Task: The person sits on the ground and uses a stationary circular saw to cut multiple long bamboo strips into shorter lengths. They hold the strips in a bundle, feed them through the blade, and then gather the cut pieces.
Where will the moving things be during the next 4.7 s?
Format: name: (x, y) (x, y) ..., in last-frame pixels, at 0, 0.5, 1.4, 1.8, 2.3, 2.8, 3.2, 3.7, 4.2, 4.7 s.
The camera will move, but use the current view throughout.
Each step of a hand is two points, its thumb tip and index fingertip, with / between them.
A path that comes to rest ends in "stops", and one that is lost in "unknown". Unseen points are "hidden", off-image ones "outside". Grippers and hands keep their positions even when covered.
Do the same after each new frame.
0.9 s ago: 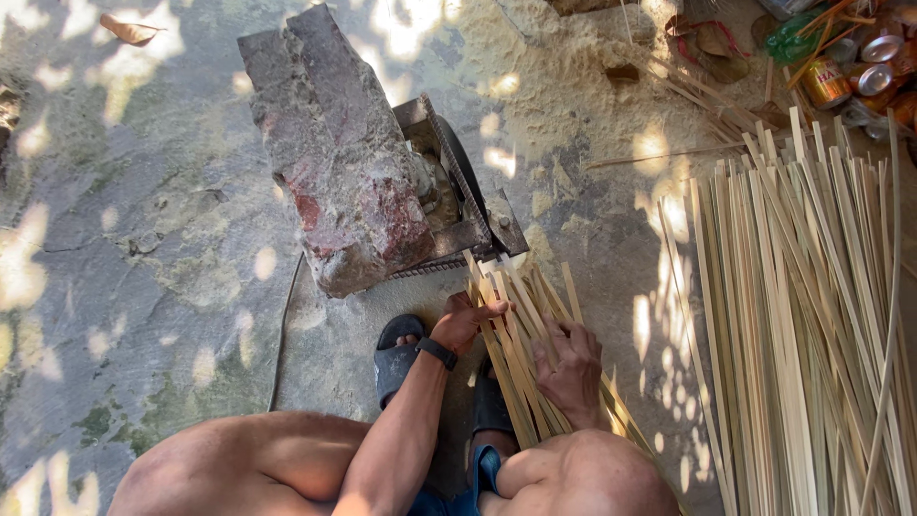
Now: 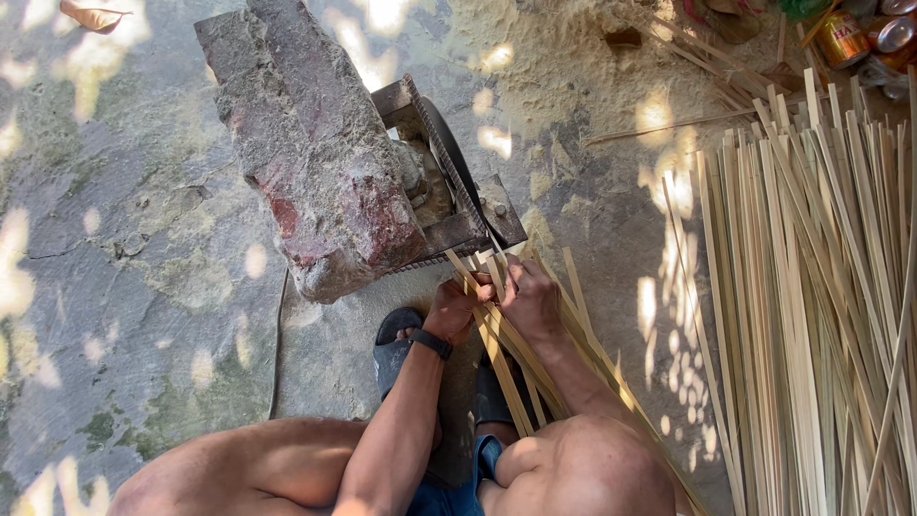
handful of thin bamboo strips: (503, 365) (506, 372) (516, 372) (515, 384) (514, 360) (522, 362) (510, 361) (526, 362) (521, 366) (533, 364)
left hand: (491, 291)/(491, 281) (494, 302)/(501, 296) (492, 305)/(502, 295) (496, 306)/(492, 300) (498, 317)/(507, 301) (501, 304)/(502, 292) (506, 289)/(503, 289) (498, 304)/(503, 289) (503, 288)/(504, 285) (501, 301)/(506, 294)
right hand: (509, 273)/(508, 260) (522, 334)/(522, 320) (509, 278)/(510, 271) (533, 293)/(538, 290) (545, 331)/(542, 312) (525, 288)/(522, 296) (536, 343)/(543, 322) (519, 280)/(518, 271) (536, 332)/(536, 320) (517, 280)/(521, 263)

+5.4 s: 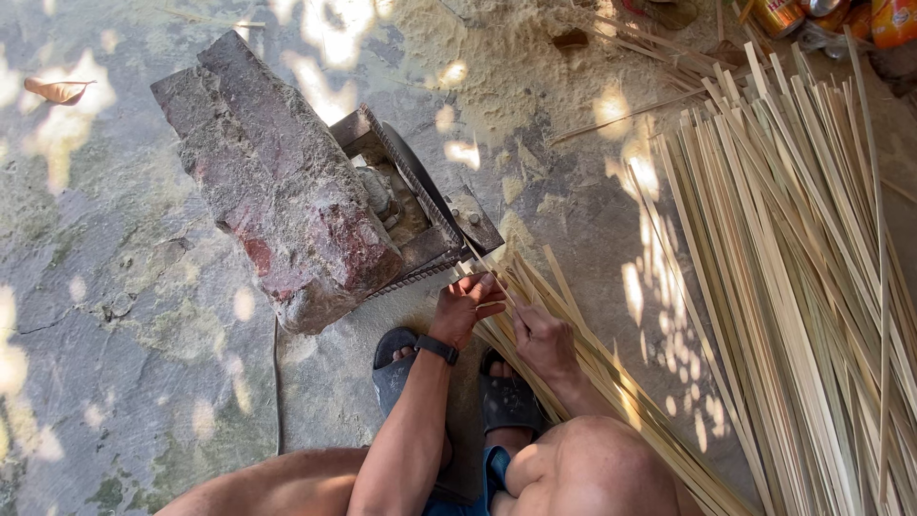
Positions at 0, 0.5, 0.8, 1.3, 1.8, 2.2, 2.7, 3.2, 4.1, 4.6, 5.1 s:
large bundle of bamboo strips: (619, 387) (619, 387) (619, 387) (708, 510) outside outside outside outside outside outside outside
handful of thin bamboo strips: (527, 358) (547, 355) hidden hidden hidden hidden hidden hidden hidden hidden hidden
left hand: (487, 277)/(495, 280) (471, 294)/(463, 303) (567, 352)/(551, 343) (637, 491)/(679, 418) (632, 505)/(656, 450) (618, 509)/(653, 474) outside outside (693, 423)/(705, 320) outside/(197, 448) outside
right hand: (514, 313)/(511, 295) (526, 318)/(523, 296) (600, 422)/(638, 394) (649, 512)/(616, 498) (686, 500)/(655, 473) outside/(670, 496) outside outside (704, 403)/(755, 375) (388, 331)/(361, 253) outside

